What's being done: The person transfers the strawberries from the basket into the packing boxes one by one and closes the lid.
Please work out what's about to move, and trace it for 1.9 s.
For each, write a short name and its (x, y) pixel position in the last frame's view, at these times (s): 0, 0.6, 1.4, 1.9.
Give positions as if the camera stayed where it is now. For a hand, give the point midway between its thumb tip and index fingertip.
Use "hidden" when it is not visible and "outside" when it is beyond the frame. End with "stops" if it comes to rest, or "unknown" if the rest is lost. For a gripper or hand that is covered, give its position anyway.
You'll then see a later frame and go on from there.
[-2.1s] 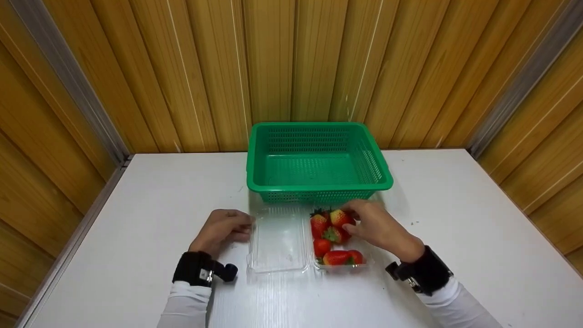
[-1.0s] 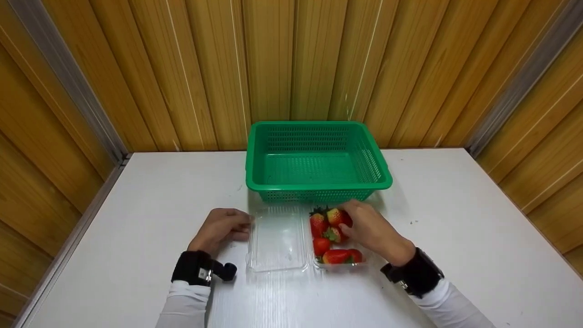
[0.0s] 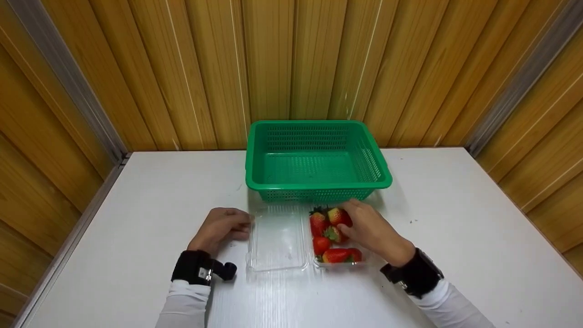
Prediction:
right hand: (342, 220) (342, 218) (341, 214) (338, 195)

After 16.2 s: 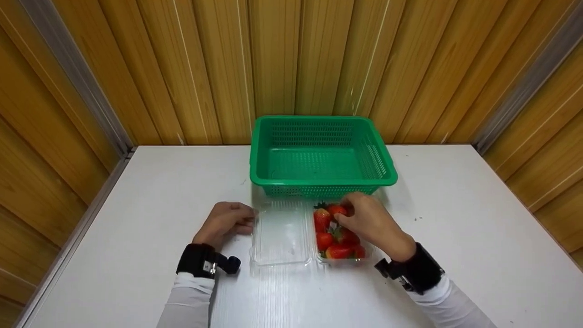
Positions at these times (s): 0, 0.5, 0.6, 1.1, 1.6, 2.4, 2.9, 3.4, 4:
right hand: (343, 216) (337, 218) (337, 219) (335, 220) (335, 220) (336, 217) (337, 217) (335, 212) (324, 194)

